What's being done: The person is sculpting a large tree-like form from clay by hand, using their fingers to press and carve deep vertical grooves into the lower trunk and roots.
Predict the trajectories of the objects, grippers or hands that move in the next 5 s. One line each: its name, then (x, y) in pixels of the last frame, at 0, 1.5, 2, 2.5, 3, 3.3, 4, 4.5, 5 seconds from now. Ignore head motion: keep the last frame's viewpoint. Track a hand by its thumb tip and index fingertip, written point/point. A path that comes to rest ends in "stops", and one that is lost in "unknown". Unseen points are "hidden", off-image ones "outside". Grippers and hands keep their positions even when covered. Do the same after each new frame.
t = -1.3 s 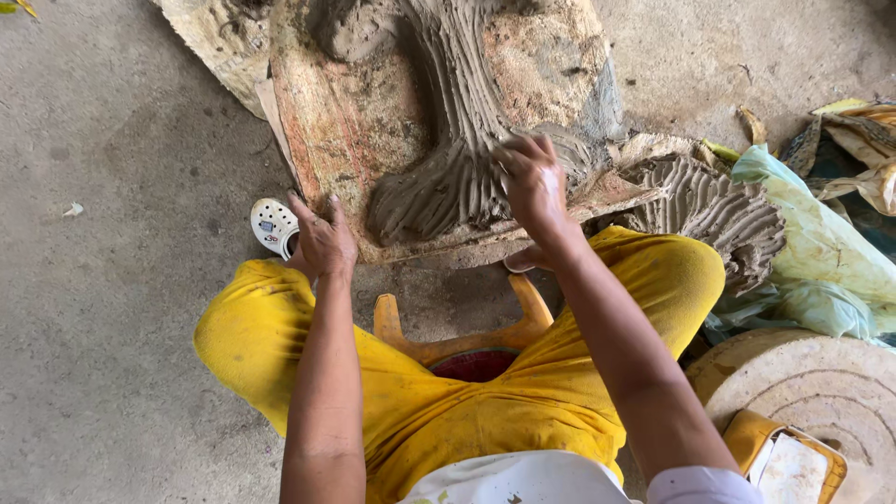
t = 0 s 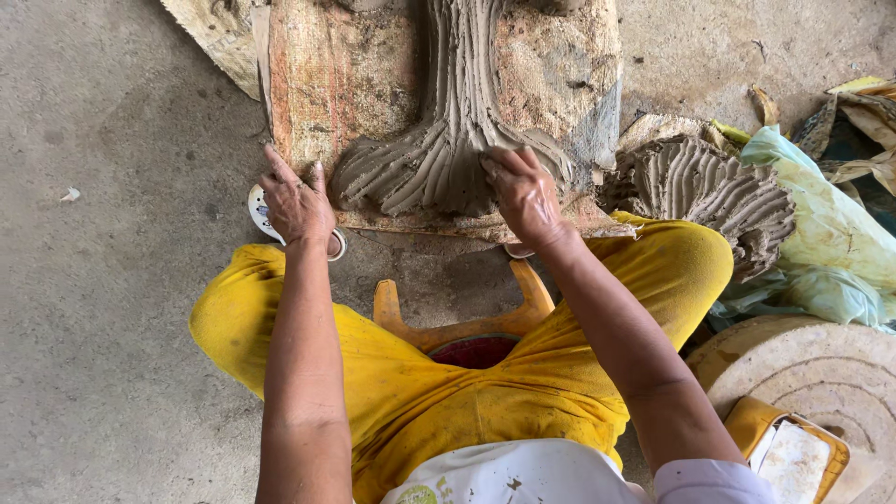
left hand: (320, 162)/(260, 144) (311, 157)/(255, 131) (309, 154)/(253, 130) (312, 153)/(256, 129) stops
right hand: (499, 171)/(488, 162) (553, 159)/(550, 165) (585, 192)/(567, 190) (561, 217)/(565, 219) (562, 208)/(543, 203) (544, 198)/(520, 200) (526, 241)/(511, 236) (503, 240)/(478, 234) (592, 233)/(582, 221)

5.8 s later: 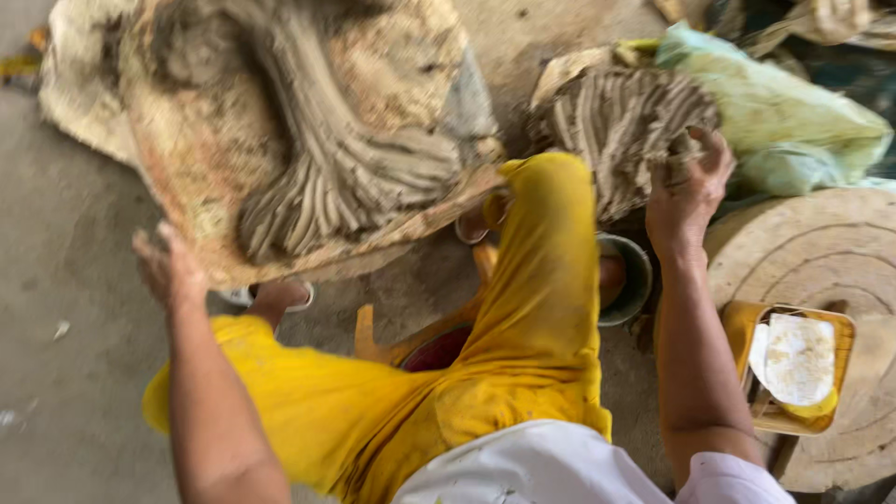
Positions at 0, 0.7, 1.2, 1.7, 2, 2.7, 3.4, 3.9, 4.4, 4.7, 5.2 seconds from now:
left hand: (170, 228)/(144, 238) (203, 239)/(187, 259) (212, 242)/(190, 264) (212, 241)/(190, 265) (214, 239)/(190, 264) (211, 242)/(193, 266) (211, 238)/(191, 260) (220, 238)/(197, 263) (226, 240)/(205, 264) stops
right hand: (653, 173)/(653, 162) (459, 164)/(467, 151) (459, 144)/(454, 122) (465, 159)/(469, 142) (432, 185)/(435, 168) (416, 222)/(415, 182) (412, 227)/(385, 198) (404, 230)/(374, 211) (392, 240)/(365, 214) (375, 246)/(371, 238) (427, 192)/(424, 190)

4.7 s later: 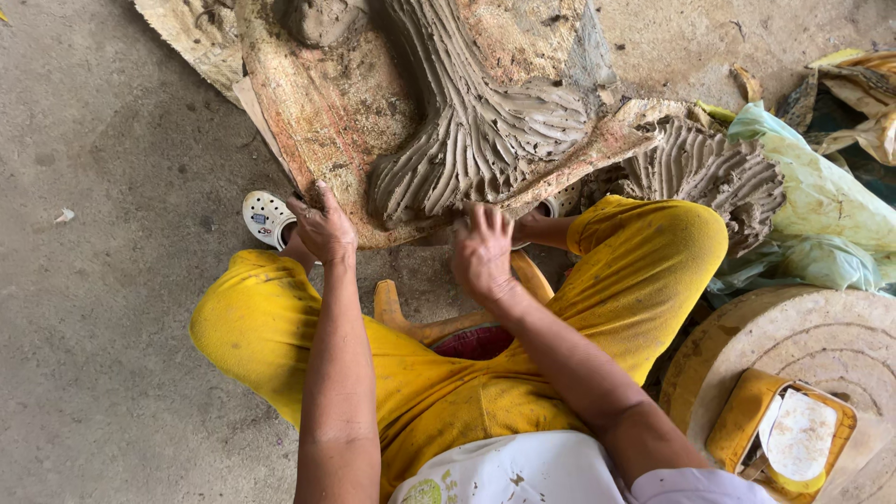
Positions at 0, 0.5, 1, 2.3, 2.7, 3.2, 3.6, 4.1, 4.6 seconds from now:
left hand: (320, 183)/(286, 199) (321, 182)/(289, 199) (324, 186)/(291, 202) (342, 192)/(308, 217) (345, 191)/(306, 214) (344, 190)/(315, 215) (348, 193)/(314, 219) (349, 197)/(325, 219) (350, 195)/(316, 220)
right hand: (466, 229)/(465, 221) (529, 192)/(527, 189) (472, 215)/(471, 200) (453, 229)/(460, 212) (463, 215)/(475, 183) (443, 260)/(448, 217) (456, 229)/(445, 199) (477, 171)/(466, 146) (460, 217)/(454, 187)

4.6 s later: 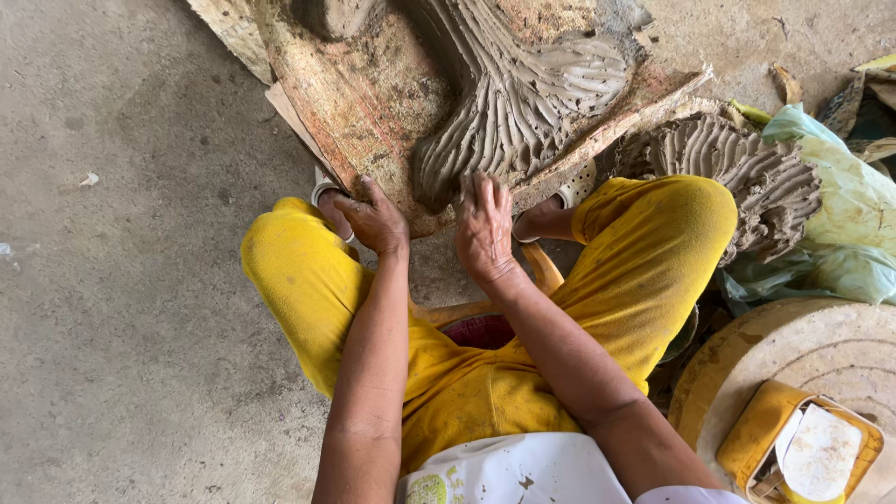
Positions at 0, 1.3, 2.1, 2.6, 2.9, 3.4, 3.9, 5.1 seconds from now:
sack-covered board with clay tree sculpture: (468, 42) (460, 38) (450, 49) (461, 27) (451, 35) (453, 37) (450, 36) (452, 46)
left hand: (366, 175)/(331, 200) (356, 174)/(318, 194) (299, 162)/(279, 175) (307, 176)/(276, 188) (316, 185)/(292, 192) (316, 175)/(289, 181) (312, 174)/(284, 180) (302, 171)/(274, 176)
right hand: (475, 202)/(470, 171) (463, 231)/(459, 199) (486, 209)/(483, 210) (484, 221)/(475, 224) (512, 143)/(521, 145) (505, 172)/(490, 167) (490, 142)/(469, 136) (534, 123)/(511, 125)

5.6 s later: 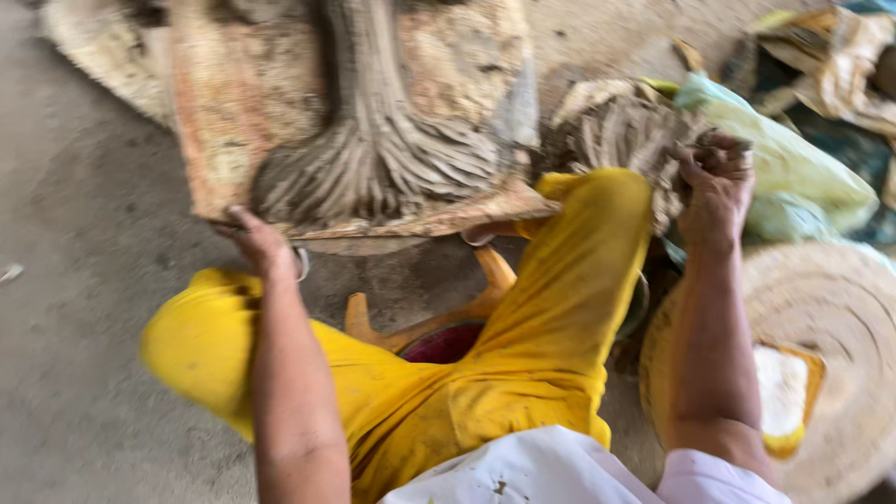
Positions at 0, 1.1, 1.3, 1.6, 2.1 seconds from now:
sack-covered board with clay tree sculpture: (361, 67) (363, 84) (369, 84) (365, 71) (367, 63)
left hand: (232, 207)/(212, 226) (212, 168)/(168, 164) (226, 166)/(176, 161) (228, 165)/(179, 161) (237, 156)/(188, 154)
right hand: (676, 167)/(694, 151) (591, 123)/(591, 102) (426, 131)/(426, 97) (386, 99)/(402, 71) (371, 22)/(366, 16)

